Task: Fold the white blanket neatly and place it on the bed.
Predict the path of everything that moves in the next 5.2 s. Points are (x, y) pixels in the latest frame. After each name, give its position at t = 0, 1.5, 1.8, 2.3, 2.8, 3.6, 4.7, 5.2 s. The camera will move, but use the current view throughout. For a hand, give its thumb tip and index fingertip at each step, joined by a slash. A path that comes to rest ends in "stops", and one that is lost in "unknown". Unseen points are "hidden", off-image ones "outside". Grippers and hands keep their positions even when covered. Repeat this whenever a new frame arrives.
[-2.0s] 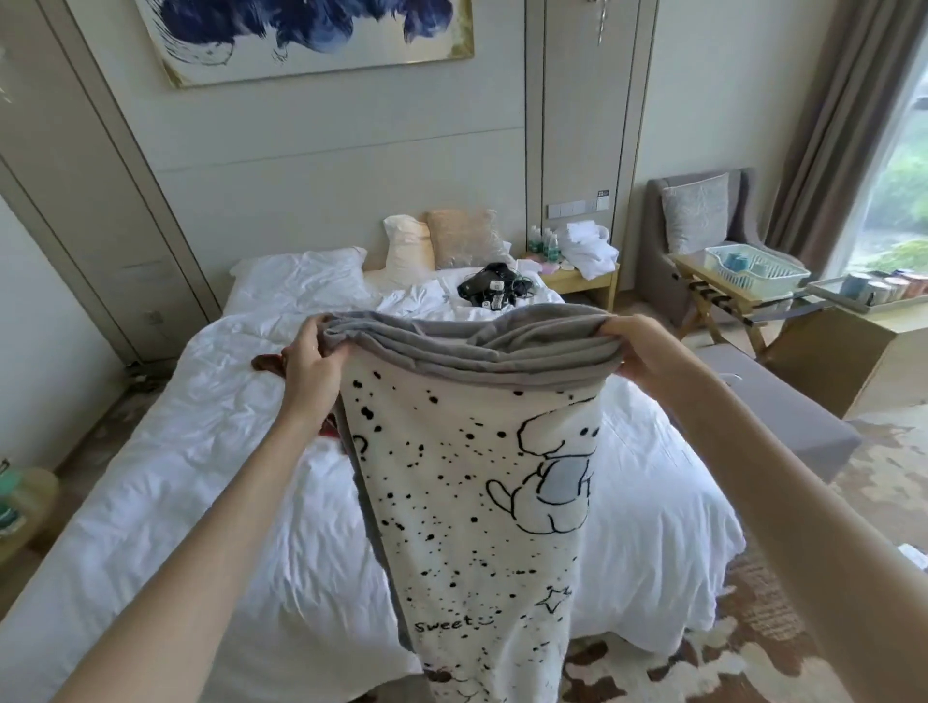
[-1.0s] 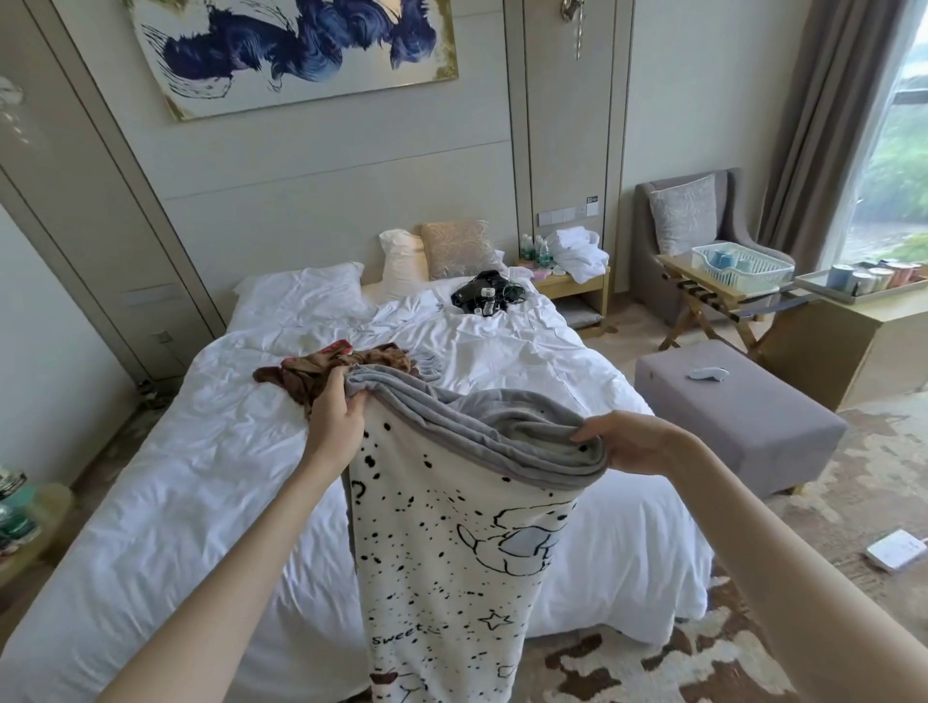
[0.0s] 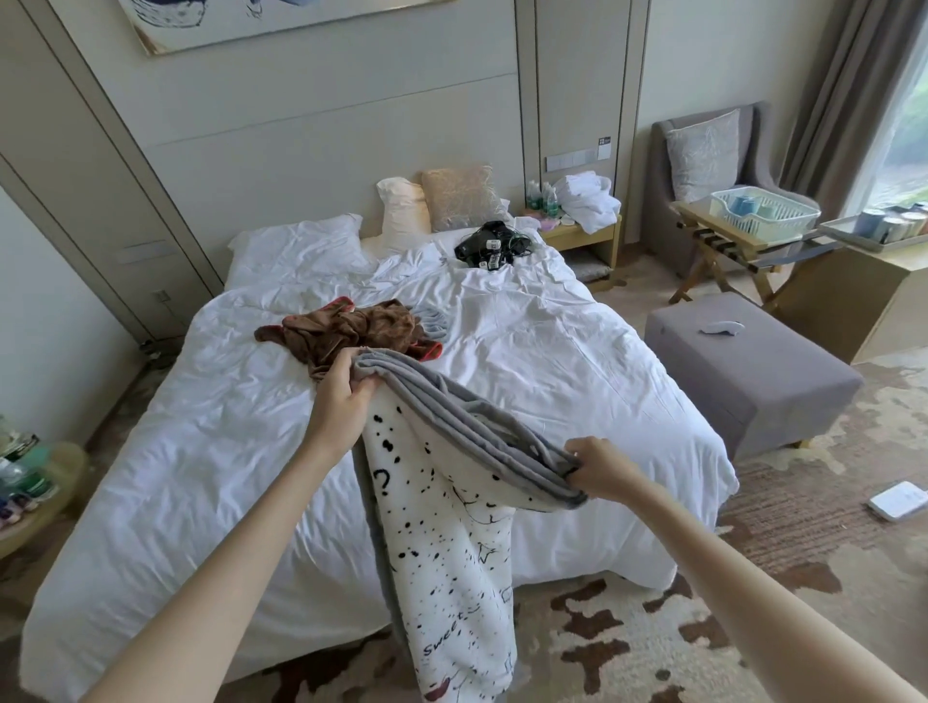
white speckled blanket with gray trim: (447, 529) (379, 61) (343, 46) (419, 266) (455, 332) (469, 420) (456, 366) (458, 351)
left hand: (375, 370)/(382, 356) outside outside (355, 258)/(358, 244) (394, 394)/(405, 375) (394, 570)/(417, 556) (419, 322)/(421, 326) (432, 306)/(424, 308)
right hand: (580, 478)/(582, 473) outside outside (499, 228)/(489, 220) (549, 365)/(536, 358) (582, 553)/(565, 543) (477, 318)/(472, 316) (480, 306)/(478, 303)

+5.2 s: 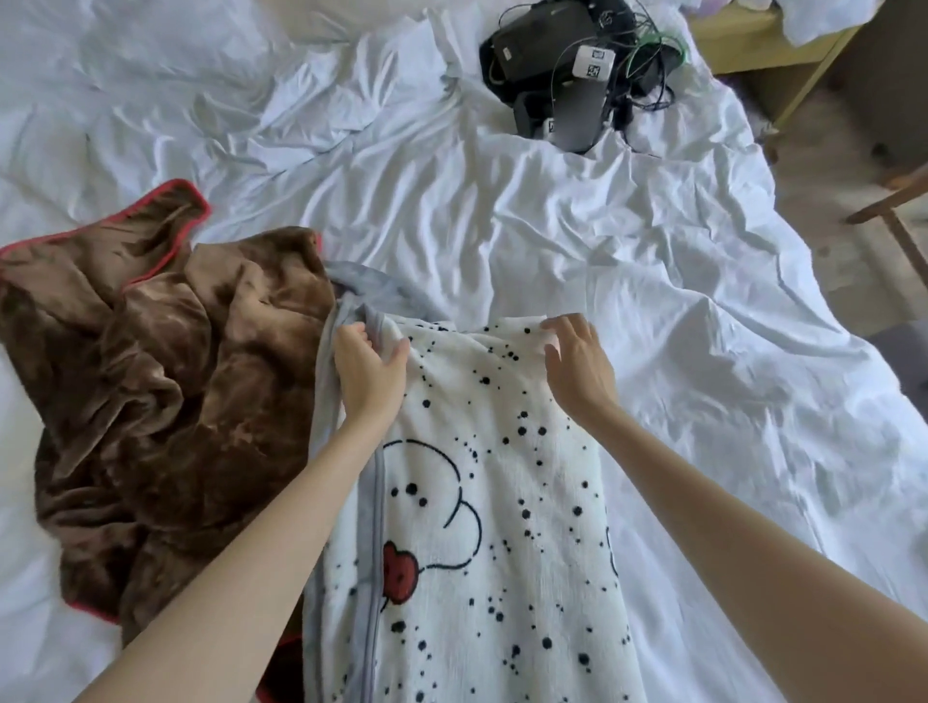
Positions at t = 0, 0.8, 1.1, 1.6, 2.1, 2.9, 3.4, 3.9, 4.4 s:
white speckled blanket with gray trim: (471, 529) (461, 494) (460, 486) (462, 496) (469, 506) (468, 499) (466, 489) (468, 501) (461, 544)
left hand: (403, 335)/(377, 336) (352, 313)/(333, 295) (322, 302)/(325, 296) (384, 352)/(378, 333) (362, 376)/(387, 375) (357, 371)/(360, 352) (334, 340)/(338, 334) (344, 332)/(335, 328) (298, 326)/(286, 317)
right hand: (552, 344)/(545, 324) (540, 342)/(543, 333) (537, 329)/(551, 319) (530, 361)/(525, 350) (524, 364)/(519, 342) (588, 340)/(557, 335) (558, 342)/(539, 333) (566, 343)/(583, 336) (587, 333)/(600, 342)

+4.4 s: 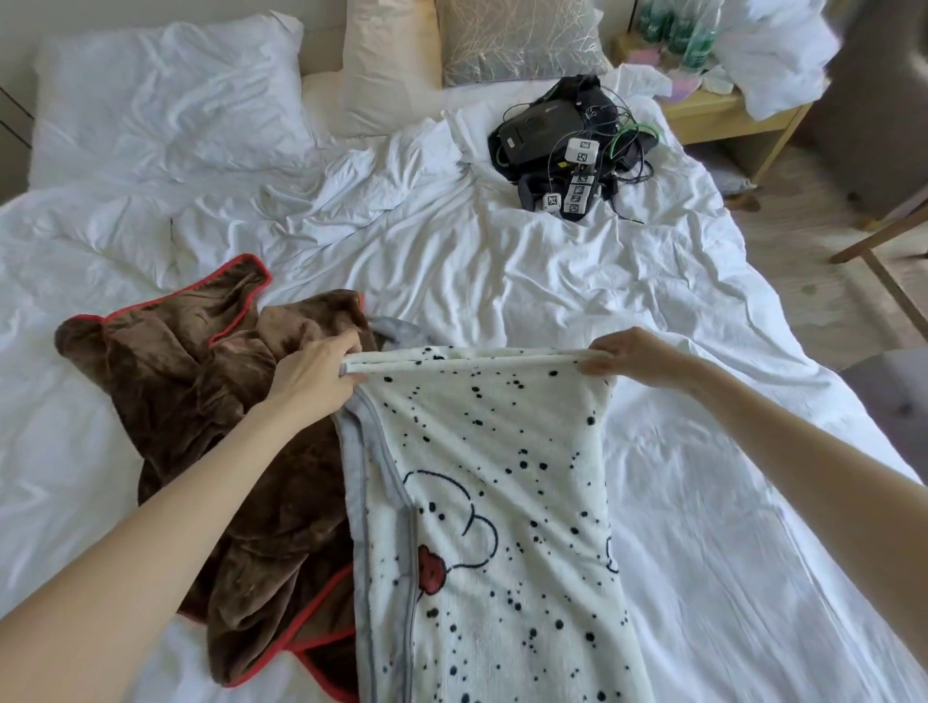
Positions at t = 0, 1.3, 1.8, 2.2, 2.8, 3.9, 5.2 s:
white speckled blanket with gray trim: (490, 536) outside outside outside outside outside outside
left hand: (362, 369)/(356, 363) outside outside (392, 673)/(363, 651) (412, 602)/(405, 577) (438, 579)/(431, 515) (367, 486)/(384, 445)
right hand: (581, 369)/(592, 376) outside outside (619, 676)/(635, 680) (576, 605)/(576, 584) (568, 588)/(551, 505) (676, 469)/(656, 433)

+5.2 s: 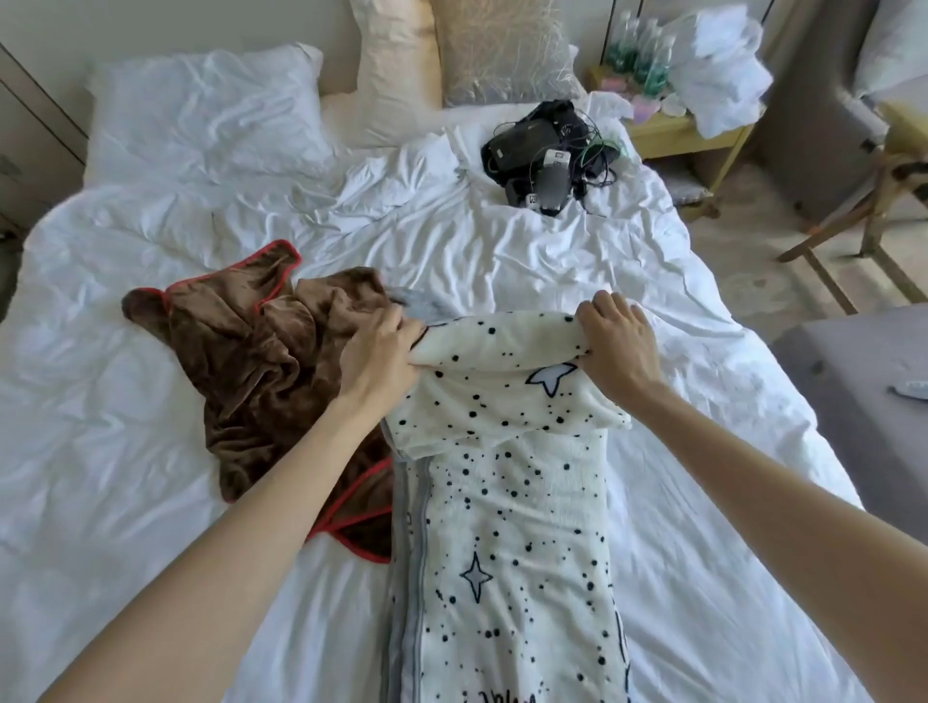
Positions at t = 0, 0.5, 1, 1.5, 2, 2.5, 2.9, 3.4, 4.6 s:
white speckled blanket with gray trim: (505, 500) (508, 620) (510, 620) (510, 612) (507, 618) (507, 618) (507, 606) (513, 655) (505, 516)
left hand: (401, 363)/(412, 336) (404, 597)/(438, 554) (427, 545)/(389, 567) (436, 539)/(437, 544) (429, 553)/(418, 543) (427, 620)/(382, 597) outside outside (387, 447)/(404, 454)
right hand: (600, 346)/(587, 324) (615, 593)/(595, 554) (594, 533)/(602, 561) (580, 511)/(572, 528) (577, 534)/(583, 529) (587, 601)/(603, 623) outside outside (580, 483)/(619, 449)

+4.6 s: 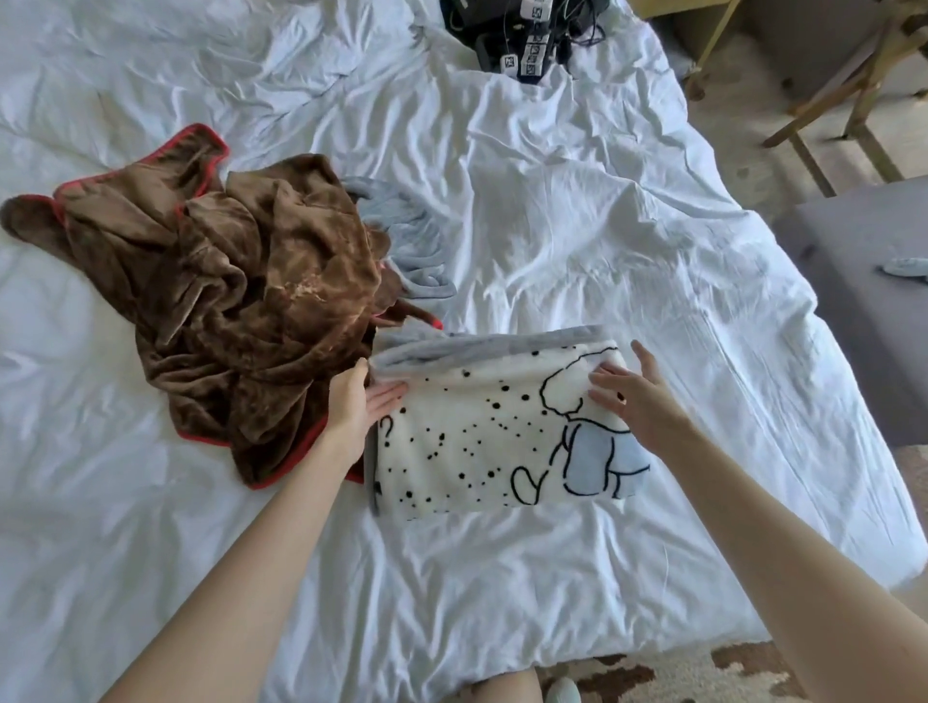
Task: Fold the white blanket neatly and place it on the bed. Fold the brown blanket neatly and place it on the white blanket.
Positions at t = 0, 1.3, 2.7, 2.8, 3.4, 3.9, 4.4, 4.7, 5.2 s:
white speckled blanket with gray trim: (503, 425) (497, 432) (676, 398) stops
brown blanket with red trim: (239, 297) (239, 297) (239, 297) (239, 297) (266, 301) (266, 300) (260, 293) (243, 275) (239, 85)
left hand: (365, 360)/(386, 367) (409, 397)/(365, 380) (514, 376)/(506, 363) (469, 383)/(463, 364) (315, 445)/(301, 419) (321, 445)/(300, 423) (286, 401)/(290, 417) (178, 250)/(196, 271) unknown
right hand: (591, 380)/(628, 341) (598, 383)/(602, 404) (707, 318)/(721, 290) (643, 323)/(651, 296) (416, 353)/(425, 314) (431, 362)/(434, 362) (450, 352)/(445, 323) (426, 166)/(431, 186) unknown

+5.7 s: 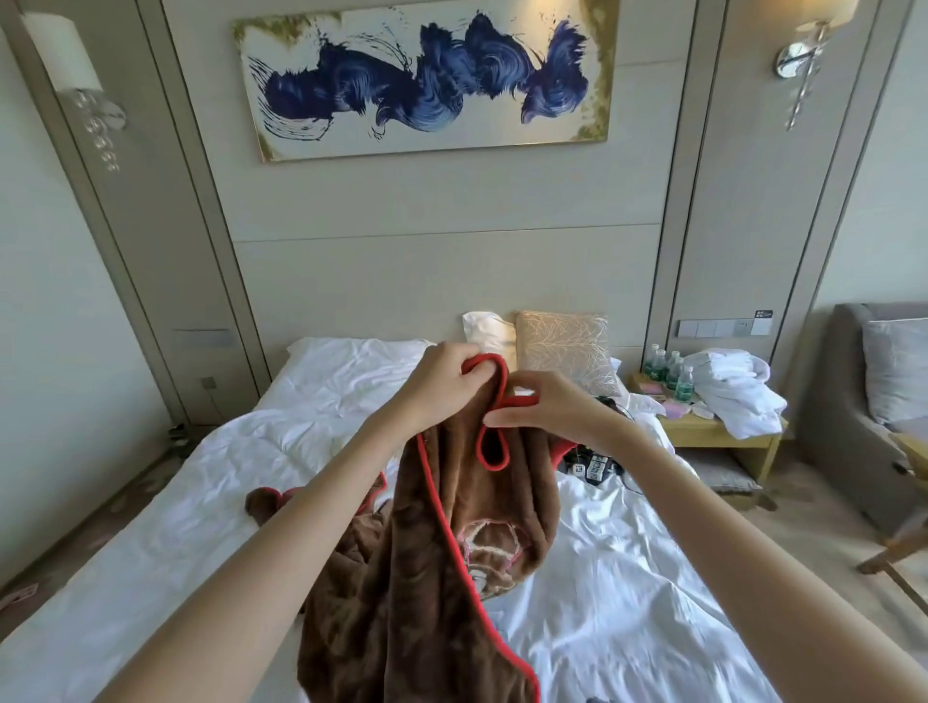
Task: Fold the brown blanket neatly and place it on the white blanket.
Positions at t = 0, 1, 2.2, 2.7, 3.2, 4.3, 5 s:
brown blanket with red trim: (435, 551) (415, 592) (242, 647) (230, 657) (236, 667) (292, 450) (377, 492)
left hand: (488, 364)/(471, 386) (466, 437)/(479, 431) (115, 468)/(127, 492) (11, 485)/(31, 508) (221, 508)/(224, 522) (136, 250)/(149, 281) (235, 281)/(248, 303)
right hand: (485, 420)/(493, 409) (438, 414)/(459, 404) (190, 557)/(202, 539) (359, 574)/(378, 580) (218, 513)/(234, 510) (358, 220)/(334, 235) (402, 258)/(387, 278)

